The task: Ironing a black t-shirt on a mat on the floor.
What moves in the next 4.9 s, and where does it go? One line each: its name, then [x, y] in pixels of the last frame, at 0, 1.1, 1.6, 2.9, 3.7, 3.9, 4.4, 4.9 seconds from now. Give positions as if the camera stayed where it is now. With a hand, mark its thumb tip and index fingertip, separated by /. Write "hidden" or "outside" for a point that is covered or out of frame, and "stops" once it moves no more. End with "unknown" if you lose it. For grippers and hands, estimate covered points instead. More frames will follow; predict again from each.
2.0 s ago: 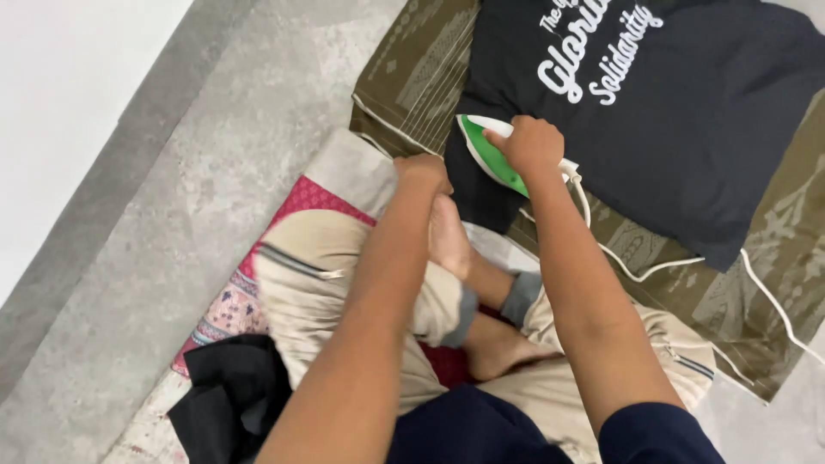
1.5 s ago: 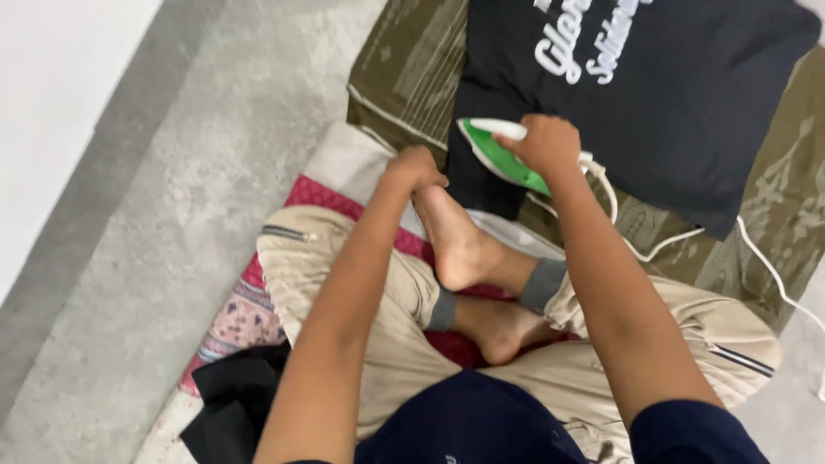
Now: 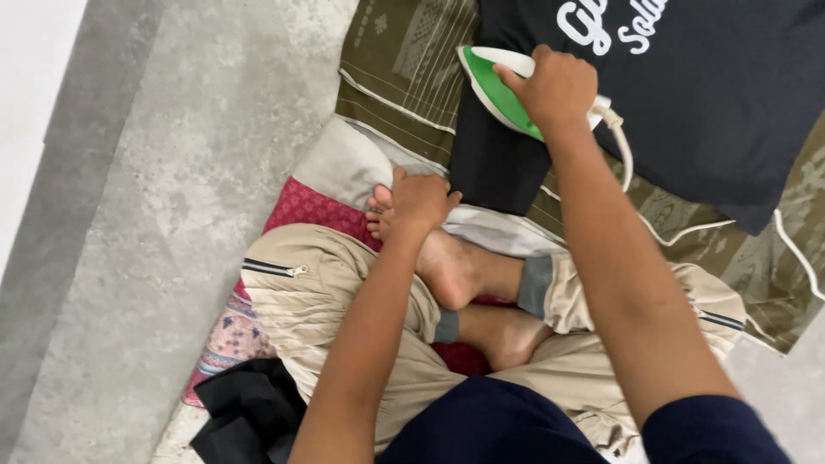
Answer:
green and white iron: [526, 92] [526, 181] [537, 172] [605, 60] [751, 93] [755, 98] [649, 17] [763, 104]
left hand: [459, 194]/[440, 202] [462, 214]/[455, 194] [480, 210]/[477, 209] [516, 136]/[504, 94] [513, 141]/[503, 100] stops
right hand: [498, 67]/[543, 79] [497, 165]/[530, 157] [513, 160]/[550, 159] [574, 53]/[599, 42] [730, 66]/[753, 77] [734, 80]/[765, 87] [623, 4]/[652, 12] [749, 85]/[773, 95]

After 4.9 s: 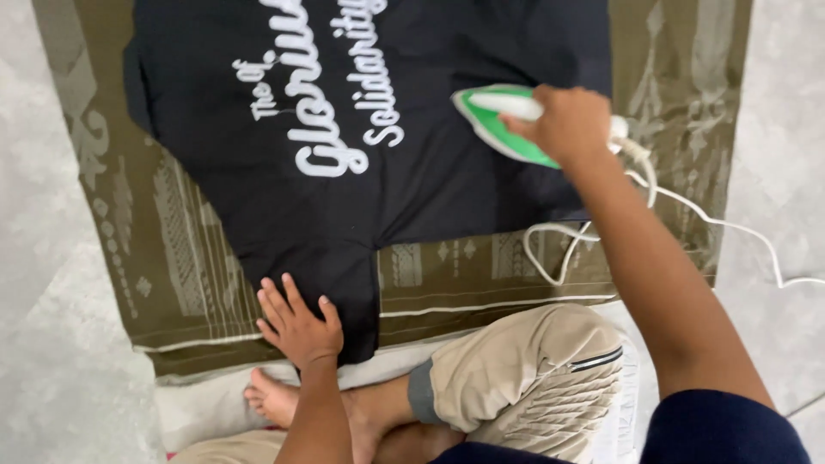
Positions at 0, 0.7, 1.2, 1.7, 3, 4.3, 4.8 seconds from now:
green and white iron: [534, 125] [593, 97] [699, 145] [689, 141] [714, 156] stops
black t-shirt with white lettering: [393, 90] [393, 90] [393, 90] [393, 90] [384, 96] [381, 131] [390, 207]
right hand: [506, 121]/[538, 109] [581, 59]/[615, 86] [712, 172]/[728, 175] [680, 168]/[679, 171] [503, 261]/[513, 232] [584, 256]/[583, 261] [579, 334]/[580, 332]

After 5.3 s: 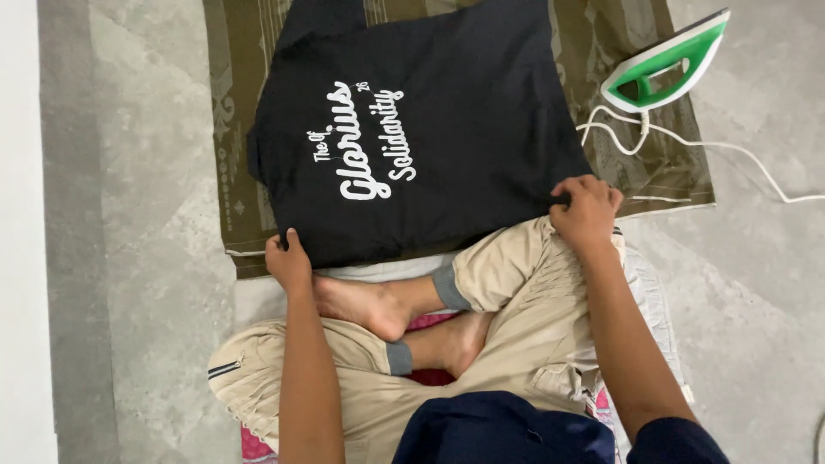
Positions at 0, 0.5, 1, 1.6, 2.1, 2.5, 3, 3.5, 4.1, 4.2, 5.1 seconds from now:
green and white iron: [664, 67] [664, 67] [664, 67] [664, 67] [664, 67] [664, 67] [664, 67] [664, 67] [651, 72] [648, 72] [499, 60]
left hand: [286, 232]/[288, 239] [306, 235]/[294, 239] [302, 237]/[287, 241] [296, 237]/[297, 253] [282, 242]/[292, 253] [311, 220]/[298, 210] [384, 227]/[370, 203] [506, 169]/[502, 144] [515, 170]/[507, 145] [514, 171]/[507, 145] [447, 193]/[428, 167]
right hand: [560, 208]/[559, 199] [502, 233]/[515, 232] [516, 235]/[522, 228] [578, 210]/[592, 209] [580, 214]/[601, 218] [554, 183]/[563, 184] [493, 205]/[499, 199] [555, 129]/[575, 109] [659, 86]/[668, 81] [651, 87]/[664, 73] [465, 91]/[478, 67]

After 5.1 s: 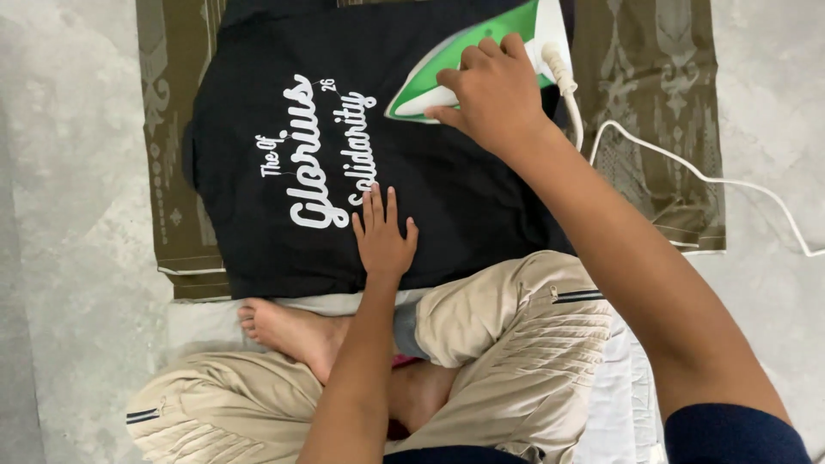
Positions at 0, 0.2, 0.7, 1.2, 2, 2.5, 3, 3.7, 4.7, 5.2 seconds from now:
green and white iron: [480, 71] [434, 132] [537, 116] [489, 95] [520, 40] [473, 59] [437, 54] [544, 51] [422, 63] [369, 68]
right hand: [430, 111]/[449, 81] [397, 142]/[411, 123] [504, 102]/[527, 90] [456, 110]/[476, 85] [495, 18]/[522, 15] [426, 52]/[479, 44] [393, 53]/[439, 43] [507, 13]/[567, 21] [388, 83]/[432, 58] [329, 82]/[373, 58]

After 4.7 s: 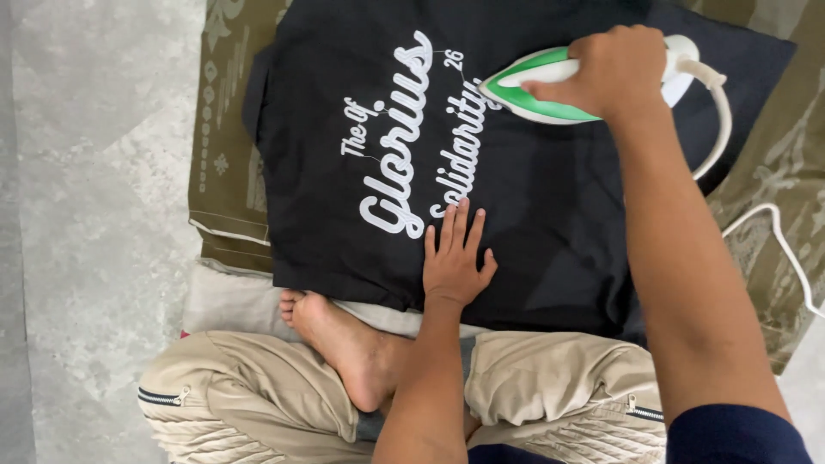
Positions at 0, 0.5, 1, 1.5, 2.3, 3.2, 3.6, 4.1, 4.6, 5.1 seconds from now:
green and white iron: [583, 81] [518, 64] [498, 40] [491, 29] [753, 112] [586, 96] [492, 64] [450, 4] hidden hidden
right hand: [526, 86]/[594, 75] [456, 58]/[527, 53] [441, 17]/[497, 5] outside [725, 57]/[770, 99] [523, 118]/[590, 103] [431, 68]/[493, 50] outside unknown

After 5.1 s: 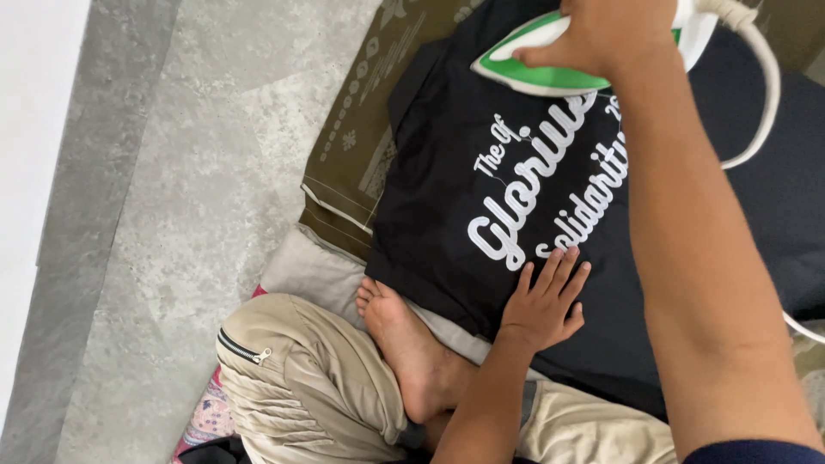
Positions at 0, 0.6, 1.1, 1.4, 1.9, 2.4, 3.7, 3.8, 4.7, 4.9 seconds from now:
green and white iron: hidden [646, 93] outside outside [813, 268] [743, 238] [663, 179] [636, 164] [520, 107] [513, 101]

